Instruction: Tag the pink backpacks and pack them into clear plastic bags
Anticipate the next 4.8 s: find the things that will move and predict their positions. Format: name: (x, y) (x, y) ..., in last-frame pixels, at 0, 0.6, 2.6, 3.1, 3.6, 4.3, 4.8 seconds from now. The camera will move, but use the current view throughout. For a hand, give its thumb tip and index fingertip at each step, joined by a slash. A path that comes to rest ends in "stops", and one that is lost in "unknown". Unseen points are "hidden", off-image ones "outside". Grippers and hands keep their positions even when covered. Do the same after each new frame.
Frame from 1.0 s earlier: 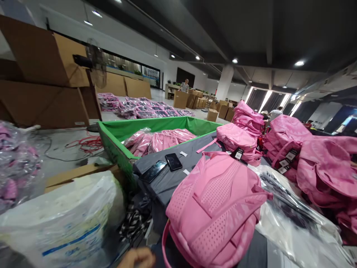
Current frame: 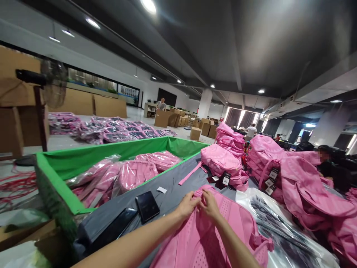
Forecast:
pink backpack: (215, 237) (210, 235) (212, 229) (215, 245) (214, 240) (213, 234) outside
left hand: (200, 198)/(198, 199) (178, 187)/(175, 191) unknown
right hand: (200, 202)/(197, 195) (192, 205)/(190, 204) (252, 237)/(255, 239) (284, 225)/(290, 237) unknown

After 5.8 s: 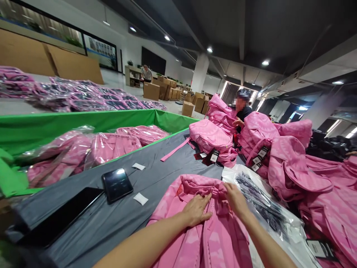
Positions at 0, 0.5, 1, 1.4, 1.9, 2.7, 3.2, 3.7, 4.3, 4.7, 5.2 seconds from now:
pink backpack: (202, 234) (199, 225) (193, 222) (188, 219) (189, 231) (191, 233) (192, 231) (192, 240) (192, 239) (191, 244) (194, 246)
left hand: (212, 214)/(213, 193) (205, 217)/(213, 197) (208, 224)/(212, 202) (210, 223)/(212, 201) (208, 225)/(214, 203) (209, 233)/(213, 209) (210, 230)/(213, 206) (208, 227)/(213, 212) (208, 226)/(210, 207) (208, 225)/(208, 206) (209, 221)/(211, 204)
right hand: (227, 196)/(219, 184) (218, 189)/(220, 186) (191, 186)/(190, 176) (188, 183)/(192, 178) (180, 181)/(182, 177) (202, 189)/(203, 187) (195, 182)/(192, 177) (172, 181)/(173, 178) (199, 181)/(201, 179) (202, 174)/(202, 177) (212, 175)/(212, 182)

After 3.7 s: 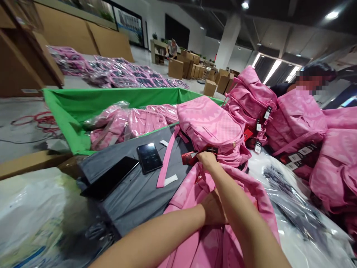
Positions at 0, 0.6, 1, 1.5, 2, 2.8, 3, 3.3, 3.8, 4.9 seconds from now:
pink backpack: (218, 227) (218, 226) (216, 230) (222, 237) outside (217, 237) (220, 243) (217, 262) (228, 238) (221, 244)
clear plastic bag: (301, 208) (301, 208) (301, 208) (301, 208) (301, 208) (301, 208) (301, 208) (301, 208) (301, 208) outside
left hand: (234, 219)/(239, 205) (234, 218)/(236, 199) (234, 217)/(234, 197) (234, 213)/(237, 196) outside (210, 249)/(220, 230) (208, 245)/(220, 232) outside (251, 260)/(260, 233) outside/(263, 260)
right hand: (197, 164)/(198, 162) (226, 170)/(228, 168) (229, 163)/(228, 166) (248, 169)/(242, 175) (227, 236)/(223, 219) outside outside (255, 242)/(253, 217) (304, 242)/(295, 224) outside

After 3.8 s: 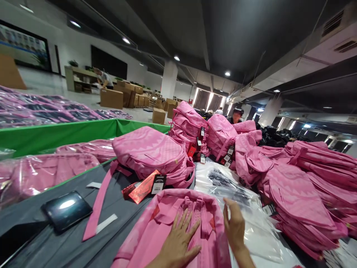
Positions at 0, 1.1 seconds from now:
pink backpack: (176, 242) (169, 252)
clear plastic bag: (240, 208) (226, 210)
left hand: (199, 249)/(202, 221) (203, 256)/(204, 239)
right hand: (224, 207)/(221, 199) (210, 224)/(217, 232)

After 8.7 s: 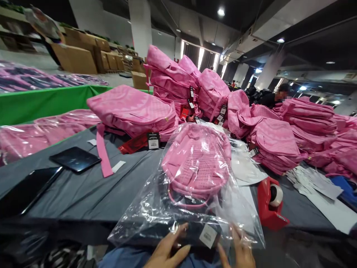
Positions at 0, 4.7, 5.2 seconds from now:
left hand: (185, 239)/(185, 224) (124, 200)/(121, 214) (100, 220)/(113, 215)

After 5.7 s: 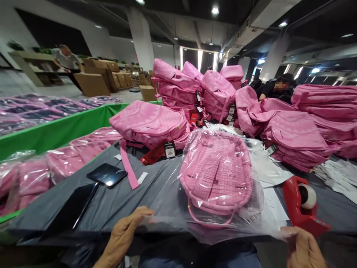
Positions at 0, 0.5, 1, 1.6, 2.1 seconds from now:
clear plastic bag: (212, 190) (214, 187) (216, 183) (212, 180) (211, 179)
left hand: (144, 211)/(154, 211) (206, 217)/(205, 203) (210, 196)/(207, 200) stops
right hand: (296, 229)/(285, 228) (284, 213)/(280, 214) (287, 215)/(283, 216) (334, 221)/(337, 227) (318, 210)/(315, 218)

